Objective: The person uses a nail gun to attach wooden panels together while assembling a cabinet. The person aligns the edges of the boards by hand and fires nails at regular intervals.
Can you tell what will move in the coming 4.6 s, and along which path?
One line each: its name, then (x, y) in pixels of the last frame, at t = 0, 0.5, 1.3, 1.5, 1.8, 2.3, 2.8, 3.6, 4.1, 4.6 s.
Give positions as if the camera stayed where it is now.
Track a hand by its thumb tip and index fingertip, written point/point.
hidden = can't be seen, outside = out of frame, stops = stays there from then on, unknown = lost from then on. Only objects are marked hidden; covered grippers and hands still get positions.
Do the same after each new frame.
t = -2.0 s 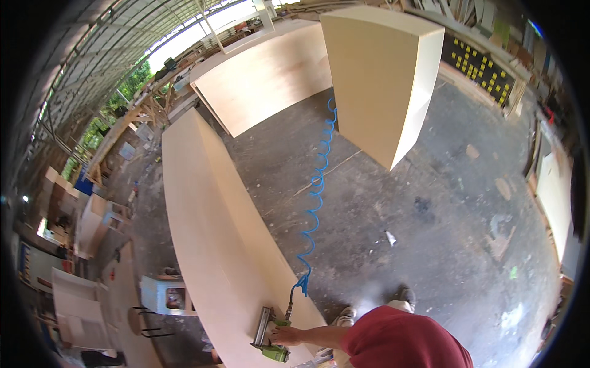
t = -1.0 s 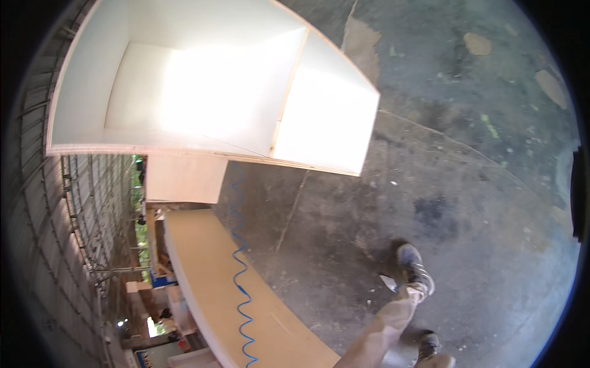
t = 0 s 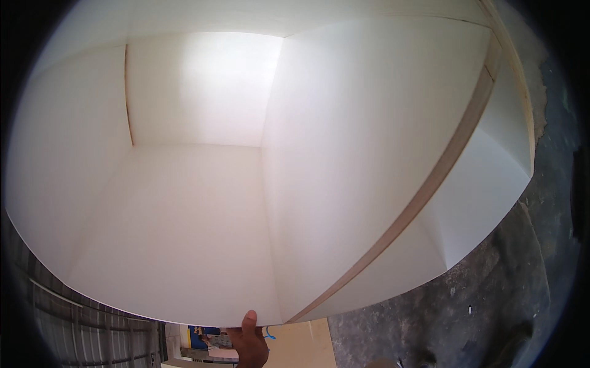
blue coiled air hose: (269, 335) (269, 335) (269, 335) (269, 335) (269, 335) (269, 335) (269, 335) (232, 355) (208, 341) (215, 322)
upright plywood cabinet with one shelf: (267, 166) (245, 158) stops
left hand: (246, 313)/(235, 305) (268, 303)/(272, 294) outside outside unknown
right hand: (513, 340)/(513, 340) (507, 361)/(505, 361) outside unknown

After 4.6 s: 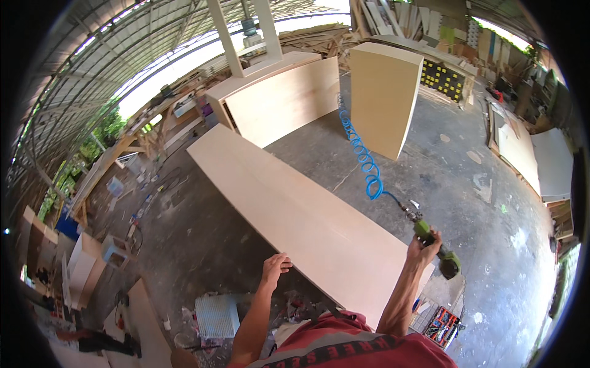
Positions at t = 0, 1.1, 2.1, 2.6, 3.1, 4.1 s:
green pneumatic nail gun: (433, 245) (227, 143) (190, 120) (211, 164) (228, 197) (256, 191)
blue coiled air hose: (360, 150) (259, 120) (243, 118) (253, 131) (268, 141) (266, 117)
left hand: (284, 255)/(287, 255) (175, 264)/(179, 265) (178, 185)/(179, 188) (169, 173)/(169, 175) (186, 151)/(187, 152) (251, 153)/(248, 155)
right hand: (438, 233)/(436, 234) (241, 146)/(243, 142) (200, 131)/(203, 129) (221, 172)/(224, 172) (239, 207)/(241, 209) (253, 210)/(254, 212)

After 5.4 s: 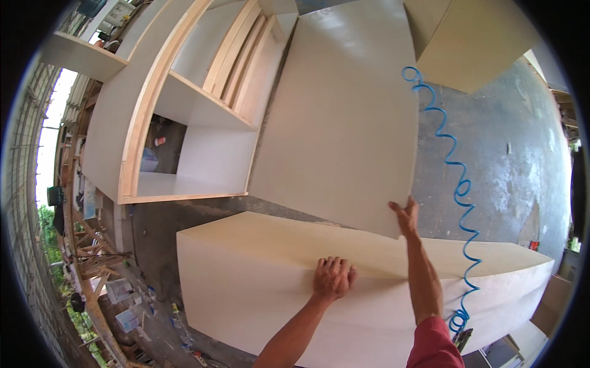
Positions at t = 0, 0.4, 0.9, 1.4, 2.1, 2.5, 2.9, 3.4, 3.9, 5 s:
blue coiled air hose: (461, 189) (461, 189) (461, 189) (461, 189) (461, 189) (461, 189) (532, 54) (402, 164) stops
loose plywood sheet: (336, 120) (307, 108) (240, 87) (220, 111) (232, 103) (251, 81) (244, 50) (237, 93) (240, 72) (267, 56)
left hand: (353, 267)/(343, 270) (348, 268)/(339, 267) (355, 262)/(347, 263) (365, 262)/(358, 253) (173, 176)/(151, 153) (214, 174)/(212, 162) (210, 168)/(211, 160) (173, 150)/(161, 133) (161, 139)/(153, 124) (209, 279)/(193, 270)
right hand: (391, 204)/(395, 194) (315, 193)/(327, 158) (167, 200)/(183, 155) (144, 192)/(172, 146) (177, 155)/(187, 129) (305, 107)/(318, 70) unknown

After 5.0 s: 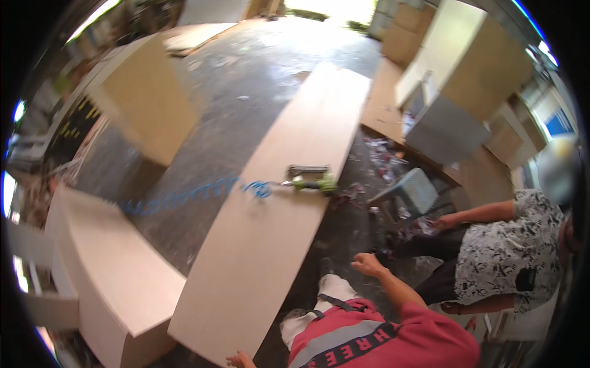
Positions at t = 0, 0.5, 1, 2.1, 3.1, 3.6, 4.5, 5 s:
green pneumatic nail gun: (312, 180) (312, 180) (301, 183) (396, 54) (402, 71) (403, 102) (393, 112) (386, 88)
blue coiled air hose: (184, 196) (184, 196) (184, 196) (265, 98) (317, 79) (326, 104) (354, 137) (356, 109)
left hand: (235, 351)/(224, 359) (269, 250)/(268, 251) (283, 201)/(285, 206) (357, 85)/(357, 87) (394, 64)/(397, 68) (357, 103)/(348, 98) (349, 103)/(344, 96) (352, 104)/(347, 96)
right hand: (352, 265)/(355, 260) (395, 245)/(396, 247) (388, 222)/(389, 223) (383, 114)/(374, 110) (394, 87)/(394, 83) (399, 117)/(402, 120) (392, 132)/(392, 133) (390, 91)/(389, 91)

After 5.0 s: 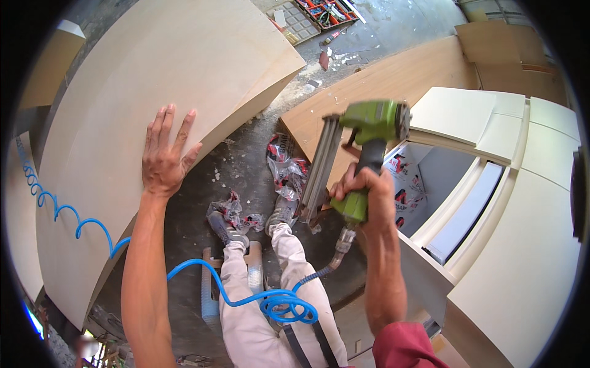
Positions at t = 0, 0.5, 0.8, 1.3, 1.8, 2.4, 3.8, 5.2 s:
green pneumatic nail gun: (358, 156) (339, 86) (338, 81) (338, 82) (322, 96) (308, 103) (273, 141) (265, 210)
blue coiled air hose: (115, 248) (111, 246) (110, 247) (108, 247) (107, 246) (104, 247) (102, 245) (82, 268)
right hand: (354, 180)/(355, 177) (343, 105)/(332, 88) (343, 100)/(330, 83) (341, 97)/(330, 83) (324, 129)/(309, 98) (312, 140)/(299, 109) (267, 183)/(262, 153) (253, 243)/(255, 209)

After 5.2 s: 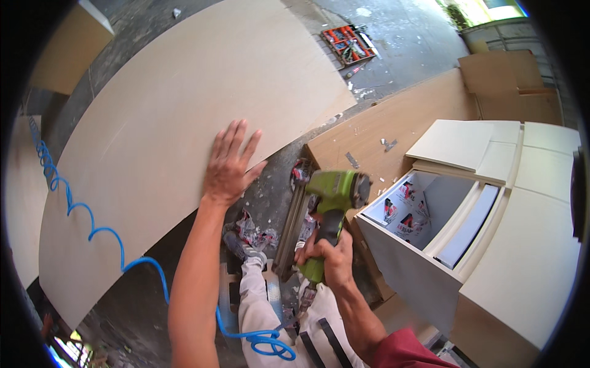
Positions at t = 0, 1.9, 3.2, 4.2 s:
green pneumatic nail gun: (323, 219) (254, 228) (232, 248) (221, 250)
blue coiled air hose: (123, 262) (108, 285) stops
left hand: (261, 163)/(260, 130) (190, 223)/(172, 193) unknown
right hand: (312, 246)/(311, 219) (249, 261)/(246, 231) (228, 283)/(227, 270) (218, 285)/(215, 254)

